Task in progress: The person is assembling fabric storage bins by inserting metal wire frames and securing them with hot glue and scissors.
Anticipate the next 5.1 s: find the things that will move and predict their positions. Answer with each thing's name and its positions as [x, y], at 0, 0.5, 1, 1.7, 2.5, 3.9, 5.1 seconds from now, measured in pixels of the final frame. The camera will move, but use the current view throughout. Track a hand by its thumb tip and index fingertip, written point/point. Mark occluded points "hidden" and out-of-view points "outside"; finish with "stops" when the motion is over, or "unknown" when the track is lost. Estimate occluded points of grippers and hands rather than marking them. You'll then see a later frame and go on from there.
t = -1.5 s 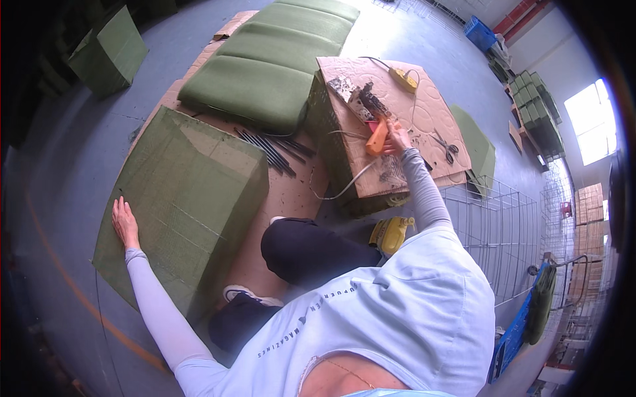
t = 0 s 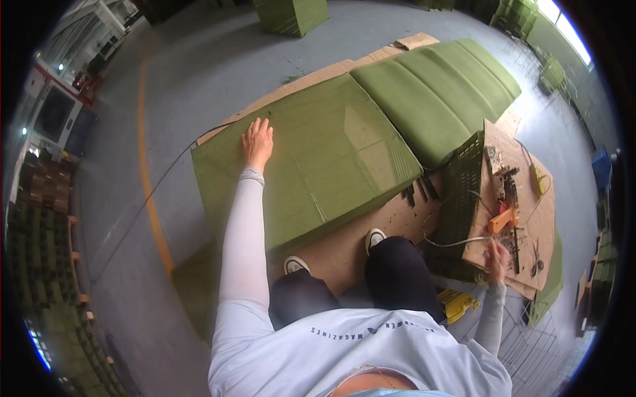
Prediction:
right hand: [489, 243]/[484, 252] [303, 107]/[307, 114] [274, 123]/[278, 101] [281, 139]/[282, 123] [272, 123]/[276, 103] [256, 111]/[266, 87] [255, 87]/[267, 71]

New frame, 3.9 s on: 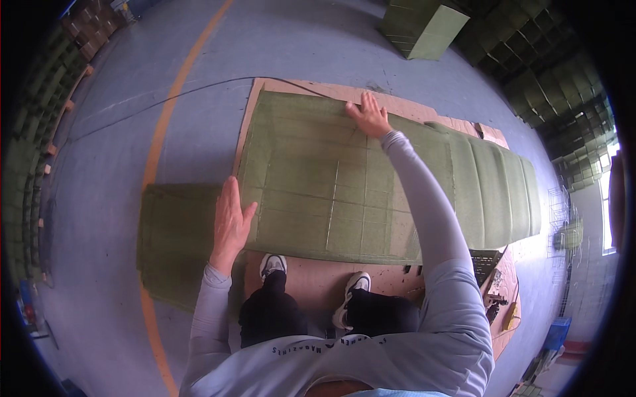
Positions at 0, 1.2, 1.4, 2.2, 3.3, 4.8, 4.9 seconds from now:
green fabric storage bin: [338, 181] [338, 181] [338, 181] [338, 181] [338, 181] [354, 182] [349, 183]
right hand: [349, 102]/[369, 86] [365, 80]/[381, 72] [346, 105]/[368, 88] [341, 127]/[364, 104] [385, 124]/[408, 112] [453, 208]/[442, 209] [451, 198]/[441, 199]

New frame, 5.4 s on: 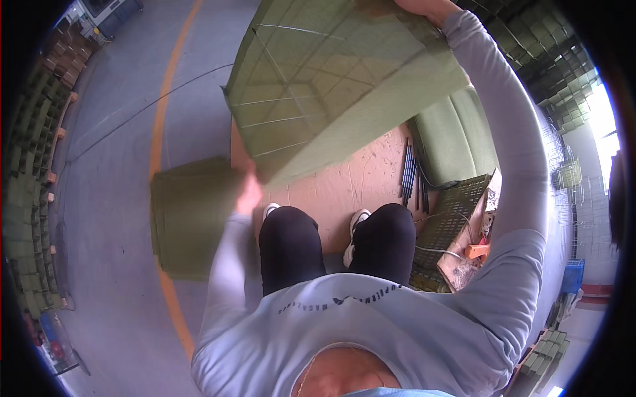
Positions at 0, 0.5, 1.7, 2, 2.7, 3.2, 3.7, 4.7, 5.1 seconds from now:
green fabric storage bin: [338, 84] [337, 107] [342, 107] [341, 113] [366, 44] [366, 12] outside outside outside
left hand: [245, 166]/[258, 163] [249, 107]/[240, 87] [313, 146]/[308, 132] [318, 128]/[307, 111] [285, 99]/[296, 132] [217, 91]/[217, 107] [206, 79]/[207, 93] outside outside
right hand: outside/[373, 1] [363, 134]/[366, 129] [388, 177]/[392, 168] [360, 179]/[358, 163] [378, 3]/[379, 8] outside outside outside outside

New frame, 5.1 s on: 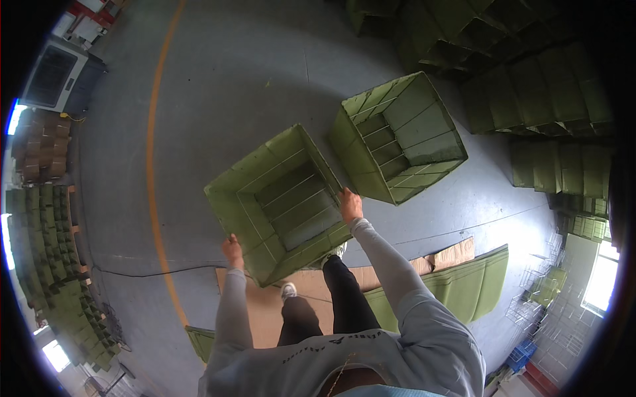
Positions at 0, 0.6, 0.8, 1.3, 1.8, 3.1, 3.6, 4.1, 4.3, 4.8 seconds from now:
green fabric storage bin: [281, 203] [257, 104] [276, 74] [324, 67] [321, 57] stops
left hand: [233, 231]/[231, 236] [193, 119]/[193, 126] [222, 88]/[223, 95] [292, 83]/[289, 87] [273, 121]/[273, 122] [359, 325]/[363, 324] [304, 390]/[308, 387] outside outside outside
right hand: [340, 191]/[343, 191] [314, 70]/[320, 74] [333, 43]/[339, 46] [386, 51]/[389, 48] [379, 300]/[377, 302] [225, 327]/[220, 320] [207, 370]/[207, 367] [226, 364]/[226, 362] [246, 375]/[247, 374] [258, 390]/[258, 387]

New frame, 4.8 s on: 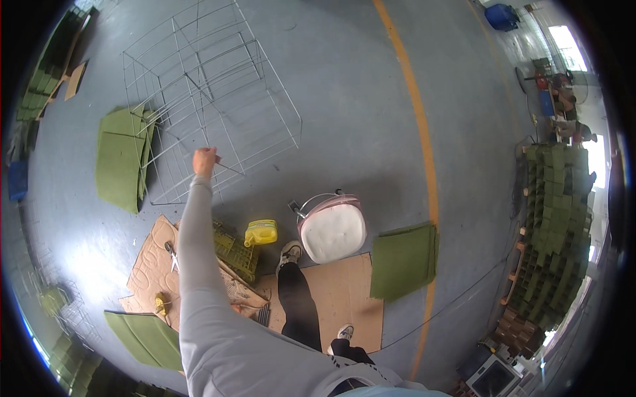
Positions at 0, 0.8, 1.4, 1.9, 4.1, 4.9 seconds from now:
metal wire frame: [225, 129] [433, 264] [399, 376] [332, 339] [322, 346] [319, 347]
long green fabric sheet: [147, 339] [147, 339] [147, 339] [147, 339] [226, 336] [222, 329]
left hand: [210, 146]/[210, 154] [450, 315]/[446, 310] [410, 376]/[408, 373] [339, 344]/[340, 341] stops
right hand: [373, 362]/[373, 360] [403, 370]/[398, 364] outside [286, 353]/[286, 346] [238, 315]/[237, 314] [228, 304]/[227, 304]

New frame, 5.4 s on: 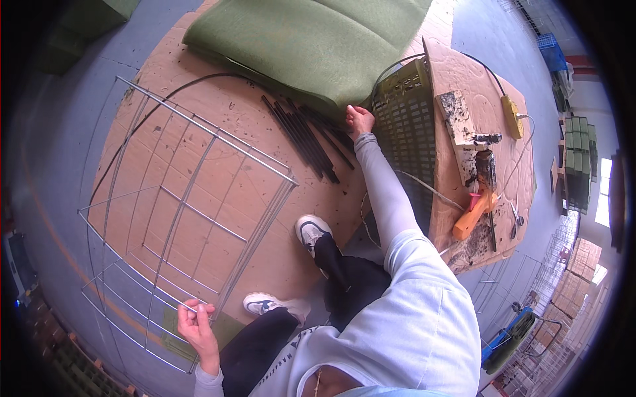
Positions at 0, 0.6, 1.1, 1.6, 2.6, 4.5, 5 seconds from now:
metal wire frame: [186, 220] [186, 220] [158, 233] [157, 261] [169, 280] stops
long green fabric sheet: [310, 48] [315, 42] outside outside [382, 75] [77, 220] [105, 240]
left hand: [199, 306]/[197, 302] [200, 304]/[198, 301] [201, 300]/[200, 299] [192, 277]/[192, 279] [217, 69]/[230, 50] [105, 372]/[91, 369] [144, 368]/[133, 361]
right hand: [347, 107]/[350, 106] [349, 97]/[358, 103] outside unknown

